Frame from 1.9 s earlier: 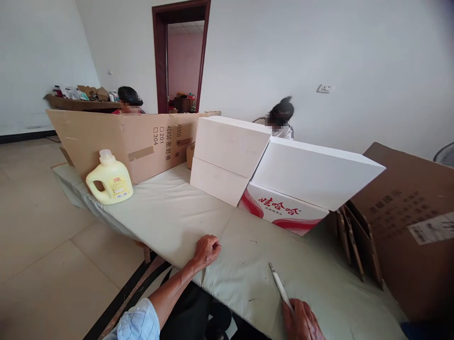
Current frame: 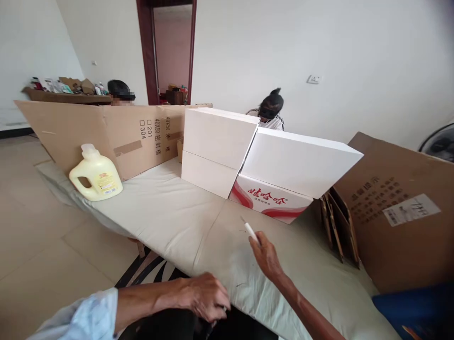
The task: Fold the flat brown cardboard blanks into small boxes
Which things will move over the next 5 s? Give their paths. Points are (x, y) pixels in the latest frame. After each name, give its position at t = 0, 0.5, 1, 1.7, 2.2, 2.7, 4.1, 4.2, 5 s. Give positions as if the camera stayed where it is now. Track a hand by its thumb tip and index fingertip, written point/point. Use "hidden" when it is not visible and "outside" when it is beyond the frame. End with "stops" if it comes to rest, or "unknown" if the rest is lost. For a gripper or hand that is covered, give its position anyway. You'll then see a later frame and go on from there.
white utility knife: (250, 231) (183, 209) (172, 202) (187, 196) (196, 197) (204, 199) (276, 270) stops
small brown cardboard box: (180, 150) (180, 150) (180, 150) (180, 150) hidden hidden (192, 206) (190, 206) (213, 240)
left hand: (222, 313)/(218, 316) (161, 215)/(164, 215) (161, 209)/(163, 212) (177, 171)/(176, 168) (190, 144)/(191, 139) unknown
right hand: (252, 237)/(253, 242) (211, 224)/(210, 227) (206, 222)/(207, 224) (209, 227)/(207, 226) unknown

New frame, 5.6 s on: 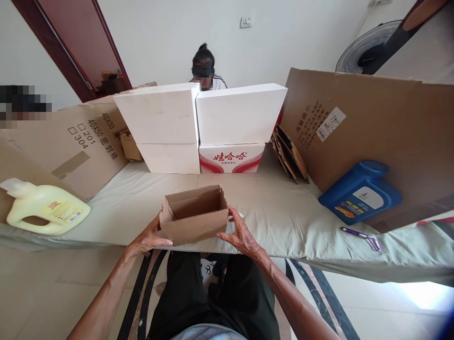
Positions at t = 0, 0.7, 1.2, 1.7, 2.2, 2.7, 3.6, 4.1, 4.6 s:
white utility knife: hidden hidden hidden hidden hidden (211, 206) (199, 218) (196, 217) (226, 210)
small brown cardboard box: (194, 216) (198, 218) (198, 213) (193, 214) (200, 224) (210, 225) (210, 227) (207, 228) (203, 225)
left hand: (172, 240)/(174, 215) (166, 209)/(177, 223) (170, 233)/(167, 199) (162, 234)/(156, 191) (173, 244)/(163, 200) (180, 246)/(171, 197) (184, 250)/(175, 196) (181, 248)/(174, 197) (174, 245)/(164, 202)
right hand: (216, 232)/(223, 204) (224, 229)/(219, 203) (219, 214)/(215, 203) (222, 211)/(216, 212) (232, 214)/(230, 216) (223, 205)/(230, 216) (209, 215)/(223, 224) (198, 211)/(214, 215) (231, 203)/(246, 210)

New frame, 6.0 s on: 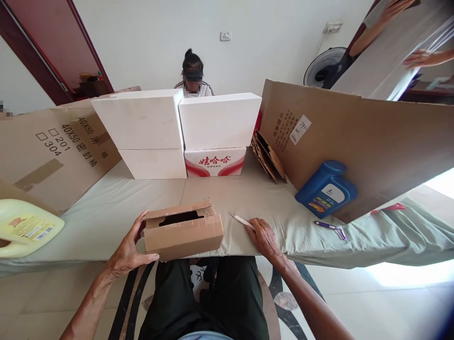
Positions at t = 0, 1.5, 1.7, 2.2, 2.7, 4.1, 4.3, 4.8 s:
white utility knife: (243, 222) (259, 232) stops
small brown cardboard box: (183, 231) (174, 227) (178, 230) (179, 231) (187, 235) (198, 218) (196, 212) (202, 224)
left hand: (158, 249)/(146, 209) (158, 200)/(150, 215) (161, 202)/(154, 216) (162, 219)/(152, 202) (145, 223)/(152, 212) (167, 212)/(165, 202) (165, 212)/(164, 201) (173, 220)/(172, 215)
right hand: (246, 222)/(248, 228) (209, 249)/(206, 252) (212, 249)/(203, 246) (199, 243)/(192, 227) (228, 238)/(216, 230) (227, 223)/(219, 223) (225, 230)/(216, 230) (236, 253)/(225, 244)

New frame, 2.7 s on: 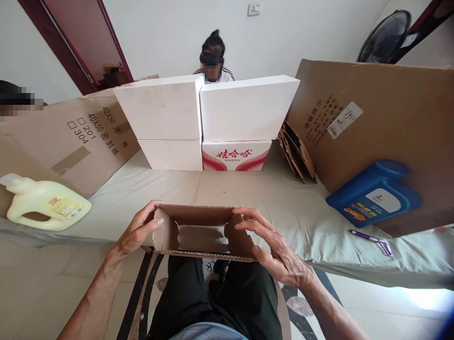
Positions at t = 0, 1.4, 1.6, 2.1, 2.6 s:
small brown cardboard box: (204, 232) (214, 214) (212, 208) (218, 221) (361, 119)
left hand: (162, 216)/(168, 205) (183, 206)/(181, 196) (181, 206)/(180, 194) (188, 214)/(187, 209) (191, 214)/(187, 215)
right hand: (250, 242)/(236, 231) (247, 223)/(237, 222) (244, 231)/(233, 229) (256, 257)/(243, 245) (356, 150)/(345, 158)

